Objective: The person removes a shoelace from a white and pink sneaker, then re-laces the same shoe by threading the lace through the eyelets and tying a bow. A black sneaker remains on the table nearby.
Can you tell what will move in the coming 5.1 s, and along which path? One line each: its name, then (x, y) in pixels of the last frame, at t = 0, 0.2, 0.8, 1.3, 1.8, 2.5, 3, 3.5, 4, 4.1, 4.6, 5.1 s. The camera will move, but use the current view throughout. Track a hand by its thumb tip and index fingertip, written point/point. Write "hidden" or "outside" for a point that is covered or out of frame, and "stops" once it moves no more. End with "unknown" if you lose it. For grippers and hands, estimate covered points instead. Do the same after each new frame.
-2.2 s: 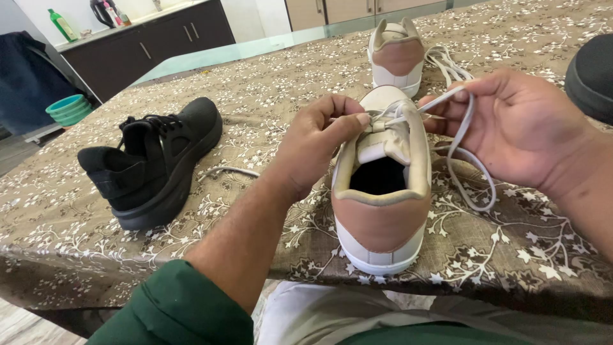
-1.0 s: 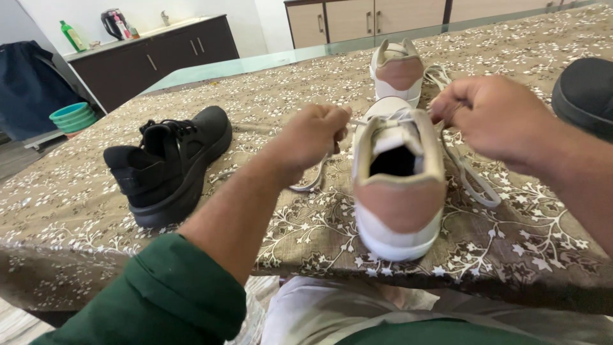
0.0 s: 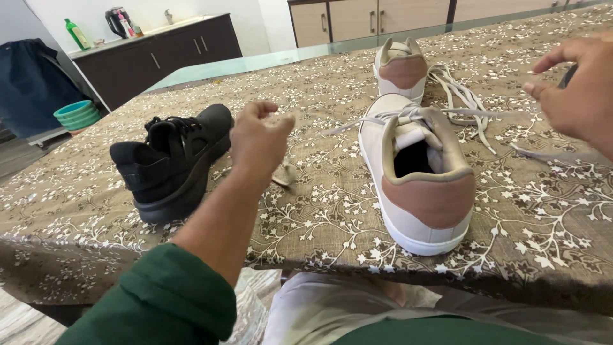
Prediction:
off-white shoelace: (395, 116) (395, 116) (395, 116) (395, 116) (395, 116) (395, 116) (384, 118) (389, 116) (391, 115) (392, 116) (396, 114) (435, 109)
left hand: (291, 122)/(275, 114) (346, 114)/(336, 109) (377, 120)/(379, 112) (396, 130)/(391, 112) (402, 146)/(390, 116) (367, 111)/(363, 103) (353, 123)/(354, 136) (340, 115)/(336, 131) (326, 127)/(326, 136) (314, 126)/(315, 132) (293, 134)/(290, 116) (393, 113)/(393, 93)
right hand: (523, 84)/(537, 73) (466, 97)/(479, 82) (402, 142)/(414, 120) (424, 157)/(416, 113) (423, 126)/(416, 110) (458, 79)/(437, 101) (455, 111)/(449, 130) (478, 104)/(472, 126) (467, 128)/(468, 147) (472, 122)/(476, 148) (518, 98)/(503, 100) (487, 112)/(467, 91)

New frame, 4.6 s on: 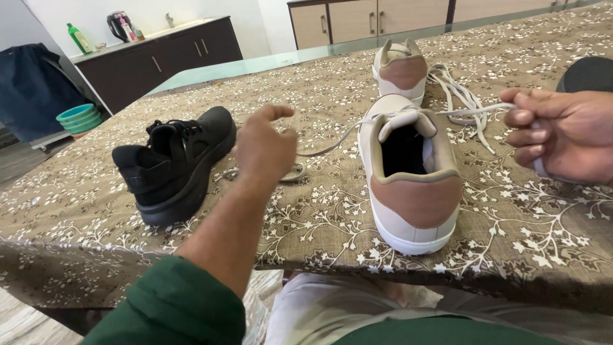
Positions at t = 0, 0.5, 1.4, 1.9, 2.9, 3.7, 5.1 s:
off-white shoelace: (397, 113) (437, 108) (410, 105) (397, 107) (424, 108) (413, 110) (287, 164)
left hand: (294, 134)/(291, 116) (394, 113)/(393, 93) (353, 85)/(374, 102) (299, 91)/(317, 105) (424, 112)/(424, 110) (384, 117)/(376, 125) (370, 127)/(380, 127)
right hand: (521, 96)/(505, 98) (489, 110)/(468, 89) (480, 93)/(484, 105) (478, 94)/(484, 120) (432, 113)/(434, 99) (434, 88)/(437, 73) (389, 123)/(394, 127)

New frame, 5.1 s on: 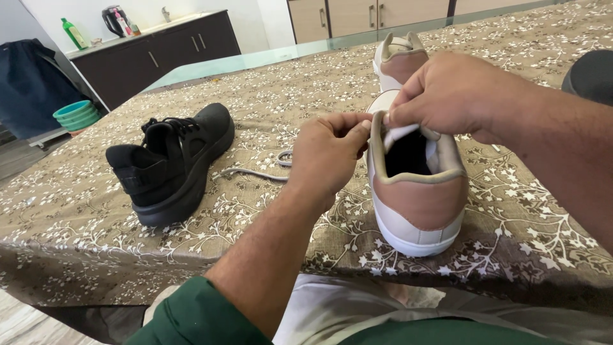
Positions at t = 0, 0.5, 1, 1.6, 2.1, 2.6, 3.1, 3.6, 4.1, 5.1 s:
off-white shoelace: (284, 163) (284, 163) (363, 118) (386, 118) (366, 119) (359, 129) (292, 163) (292, 163) (292, 163) (331, 152)
left hand: (369, 124)/(379, 124) (371, 119)/(376, 123) (341, 105)/(354, 113) (338, 117)/(339, 128) (266, 105)/(290, 112) (316, 126)/(314, 137) (392, 141)/(363, 142) (384, 143)/(364, 147) (373, 139)/(358, 152) (265, 175)/(256, 173)
right hand: (389, 120)/(394, 123) (383, 123)/(386, 126) (391, 125)/(401, 121) (432, 91)/(432, 76) (416, 120)/(420, 87) (408, 133)/(411, 113) (405, 146)/(409, 124) (415, 150)/(413, 117) (406, 131)/(417, 96) (441, 125)/(450, 150)

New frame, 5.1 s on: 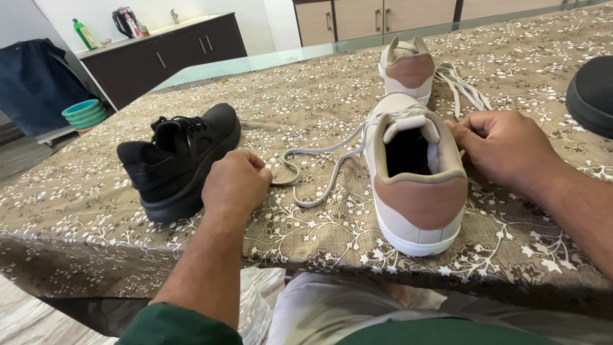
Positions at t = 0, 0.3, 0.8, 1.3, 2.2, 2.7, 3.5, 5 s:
off-white shoelace: (335, 151) (334, 149) (402, 119) (408, 113) (359, 144) (370, 131) (376, 126) (426, 102)
left hand: (270, 173)/(261, 171) (276, 142)/(270, 129) (385, 123)/(395, 116) (388, 122)/(383, 120) (340, 131)/(332, 135) (323, 129)/(319, 136) (291, 149)/(294, 136) (415, 96)/(412, 80)
right hand: (446, 126)/(454, 151) (451, 121)/(456, 126) (418, 137)/(423, 104) (436, 105)/(436, 113) (435, 165)/(463, 156) (455, 113)/(459, 137) (481, 91)/(471, 76) (440, 108)/(435, 101)

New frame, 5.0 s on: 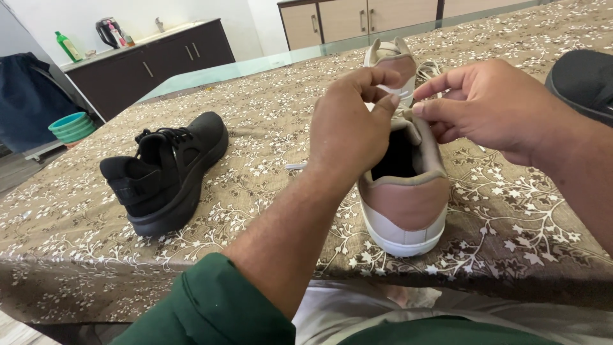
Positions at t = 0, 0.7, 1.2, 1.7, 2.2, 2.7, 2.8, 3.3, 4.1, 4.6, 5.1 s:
off-white shoelace: (402, 105) (425, 106) (310, 164) (419, 111) (400, 115) (386, 119) (385, 118) (389, 115) (400, 116) (399, 117) (386, 115)
left hand: (394, 100)/(391, 83) (424, 120)/(417, 75) (411, 116)/(407, 78) (418, 116)/(410, 69) (379, 125)/(350, 93) (345, 130)/(337, 129) (336, 125)/(334, 137) (356, 128)/(312, 92) (382, 156)/(374, 107) (379, 161)/(361, 104) (396, 151)/(404, 116)
right hand: (420, 110)/(415, 103) (434, 107)/(428, 97) (428, 107)/(428, 104) (427, 116)/(421, 118) (532, 63)/(503, 64) (439, 124)/(435, 132) (445, 116)/(439, 123) (540, 57)/(512, 76) (474, 90)/(467, 103) (496, 118)/(504, 119) (414, 147)/(408, 95)

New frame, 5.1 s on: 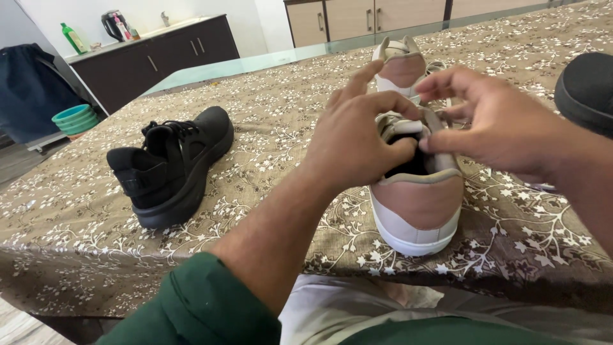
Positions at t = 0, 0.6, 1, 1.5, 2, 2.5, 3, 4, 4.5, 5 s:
off-white shoelace: (391, 119) (391, 119) (395, 111) (393, 115) (389, 115) (369, 121) (369, 123) (397, 111) (398, 112) (389, 116)
left hand: (404, 149)/(413, 114) (420, 132)/(396, 112) (362, 128)/(364, 139) (348, 110)/(340, 125) (360, 116)/(360, 137) (381, 122)/(371, 134) (395, 146)/(367, 126) (378, 121)/(369, 140) (355, 114)/(361, 138) (293, 128)/(292, 144)
right hand: (422, 146)/(417, 93) (435, 144)/(424, 108) (447, 113)/(437, 122) (456, 116)/(457, 129) (433, 115)/(436, 92) (402, 133)/(408, 110) (413, 151)/(410, 99) (424, 122)/(441, 102) (450, 111)/(447, 129) (522, 101)/(526, 115)

